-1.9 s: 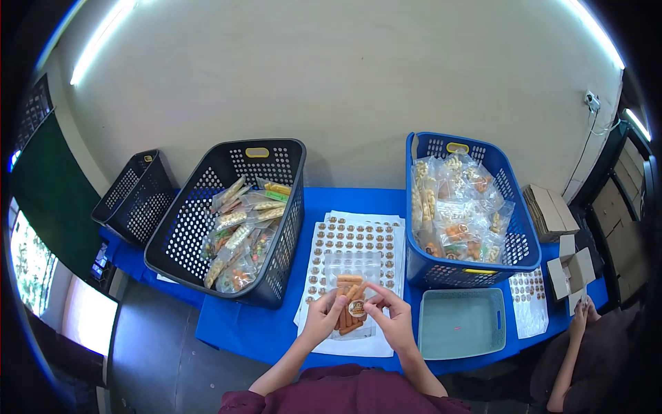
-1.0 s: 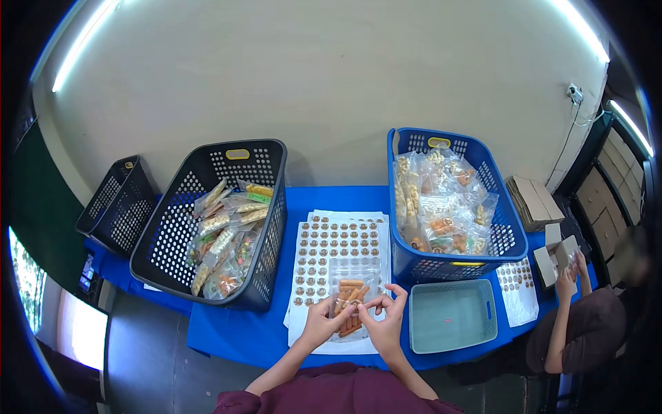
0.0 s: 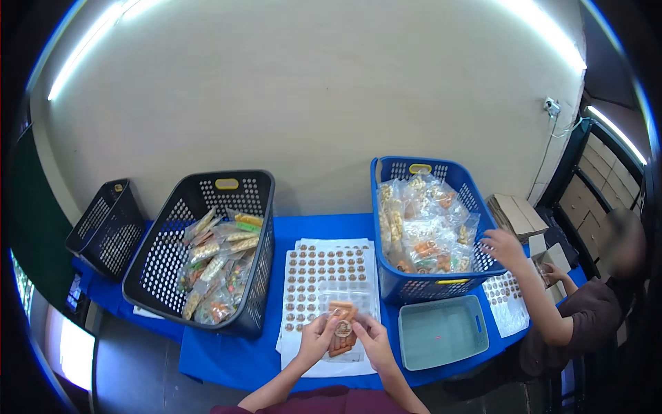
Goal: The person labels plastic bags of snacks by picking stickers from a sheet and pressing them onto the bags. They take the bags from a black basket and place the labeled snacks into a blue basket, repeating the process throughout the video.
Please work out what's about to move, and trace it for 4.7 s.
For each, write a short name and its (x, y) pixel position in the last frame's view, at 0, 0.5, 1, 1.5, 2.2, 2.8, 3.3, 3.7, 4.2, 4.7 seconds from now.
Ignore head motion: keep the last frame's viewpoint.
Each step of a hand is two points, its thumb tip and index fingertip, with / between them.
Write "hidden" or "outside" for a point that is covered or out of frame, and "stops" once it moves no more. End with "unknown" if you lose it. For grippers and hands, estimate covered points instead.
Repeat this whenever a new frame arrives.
clear bag of orange stick snacks: (342, 321) (347, 327) (353, 337) (348, 352) (334, 383) (322, 391) (312, 384) (328, 384) (363, 364) (437, 351)
round brown sticker: (343, 328) (347, 333) (350, 343) (346, 357) (330, 387) (315, 395) (309, 387) (322, 388) (357, 369) (434, 357)
left hand: (335, 319)/(339, 317) (348, 328)/(345, 322) (357, 338)/(354, 334) (341, 364)/(345, 354) (323, 388)/(329, 383) (309, 392)/(316, 388) (305, 378)/(316, 376) (319, 388)/(322, 379) (352, 368)/(353, 363) (435, 354)/(432, 349)
right hand: (352, 326)/(350, 319) (349, 339)/(352, 324) (348, 351)/(357, 335) (352, 361)/(351, 358) (337, 391)/(336, 387) (318, 396)/(320, 394) (319, 390)/(316, 384) (331, 386)/(328, 384) (361, 370)/(362, 364) (439, 356)/(439, 347)

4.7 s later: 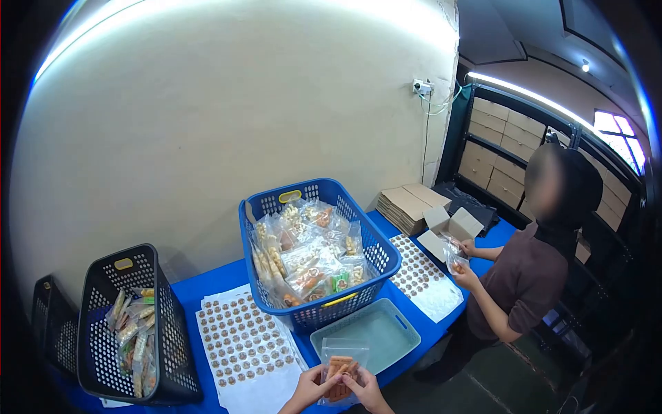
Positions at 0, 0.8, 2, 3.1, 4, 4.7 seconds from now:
clear bag of orange stick snacks: (341, 373) (338, 362) (261, 356) (349, 364) (337, 344) (368, 332)
round brown sticker: (340, 379) (338, 371) hidden hidden (346, 346) (371, 341)
left hand: (339, 377)/(336, 372) (321, 340)/(328, 344) (252, 341)/(264, 345) (368, 349)/(364, 353) (307, 336)/(333, 328) (370, 362)/(370, 363)
right hand: (345, 378)/(344, 367) (351, 374)/(350, 359) (341, 380)/(345, 378) (377, 360)/(382, 361) (373, 364)/(375, 364) (387, 363)/(381, 360)

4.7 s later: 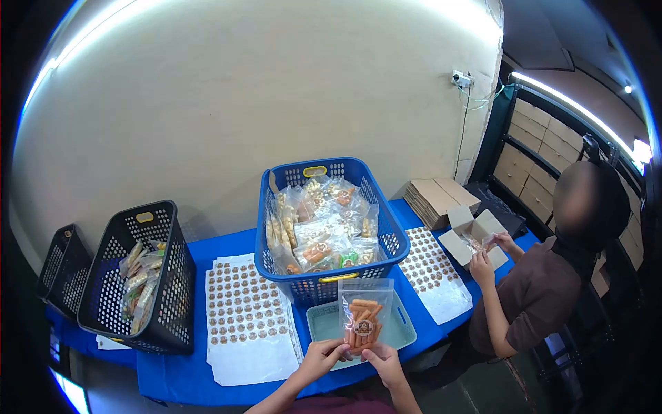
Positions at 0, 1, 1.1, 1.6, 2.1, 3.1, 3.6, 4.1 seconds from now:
clear bag of orange stick snacks: (363, 318) (310, 248) stops
round brown sticker: (364, 327) (310, 249) stops
left hand: (347, 346)/(349, 347) (311, 277)/(308, 276) (316, 294)/(315, 286) (242, 336)/(244, 331) (109, 310)/(111, 307) (156, 291)/(155, 284) (158, 295)/(155, 287) (112, 256)/(112, 250)
right hand: (364, 352)/(360, 347) (403, 367)/(400, 367) (405, 368)/(400, 375) (338, 337)/(339, 346) (259, 335)/(260, 340) (223, 363)/(226, 369) (232, 371)/(233, 371) (226, 368)/(226, 367)

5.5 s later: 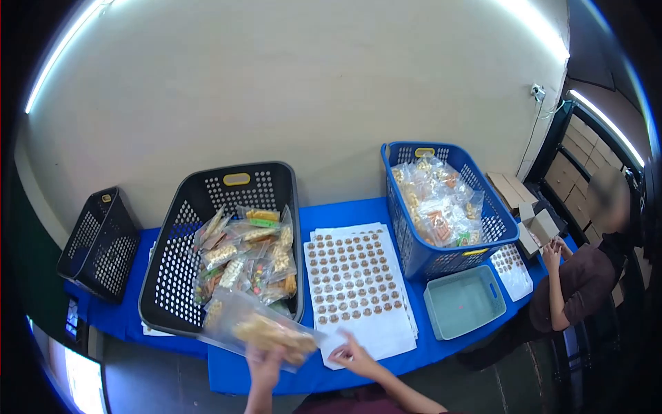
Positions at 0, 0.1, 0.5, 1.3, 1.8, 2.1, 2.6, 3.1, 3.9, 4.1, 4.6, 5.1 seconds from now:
clear bag of pale curly snacks: (263, 331) (221, 318) (209, 298) (211, 307) (208, 307) (210, 305) (212, 302) (293, 313) (414, 291) (429, 279) (440, 274) (436, 277)
round brown sticker: (397, 304) (397, 304) (397, 304) (398, 300) (397, 301) (395, 305) (392, 310) (398, 313) (450, 276) (467, 262) (487, 256) (482, 262)
left hand: (280, 346)/(267, 324) (231, 329)/(215, 307) (221, 306)/(206, 293) (218, 313)/(200, 300) (218, 312)/(199, 299) (220, 311)/(203, 298) (222, 309)/(206, 296) (307, 329)/(297, 311) (411, 301)/(406, 293) (432, 292)/(426, 281) (445, 288)/(436, 280) (445, 291)/(433, 279)
right hand: (332, 360)/(339, 335) (346, 339)/(367, 309) (394, 311)/(403, 299) (393, 311)/(403, 300) (394, 311)/(401, 303) (394, 312)/(399, 307) (396, 315)/(397, 314) (399, 317)/(397, 309) (428, 296)/(438, 281) (441, 285)/(451, 269) (456, 275)/(461, 261) (448, 279)/(450, 261)

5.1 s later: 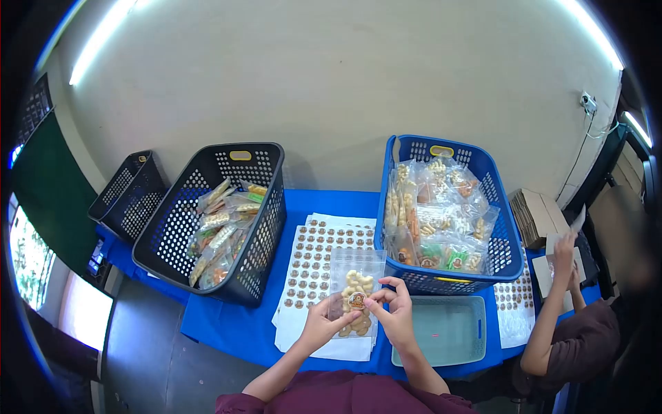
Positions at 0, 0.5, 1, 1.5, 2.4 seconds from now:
clear bag of pale curly snacks: (356, 294) (357, 288) (368, 296) (366, 295) (370, 301)
round brown sticker: (357, 300) (388, 298) (369, 302) (366, 300) (371, 309)
left hand: (358, 314)/(355, 296) (361, 305)/(353, 289) (369, 314)/(366, 298) (365, 310)/(364, 298) (363, 317)/(367, 303)
right hand: (368, 302)/(380, 283) (396, 300)/(407, 283) (378, 304)/(389, 289) (376, 303)/(388, 289) (378, 311)/(379, 304)

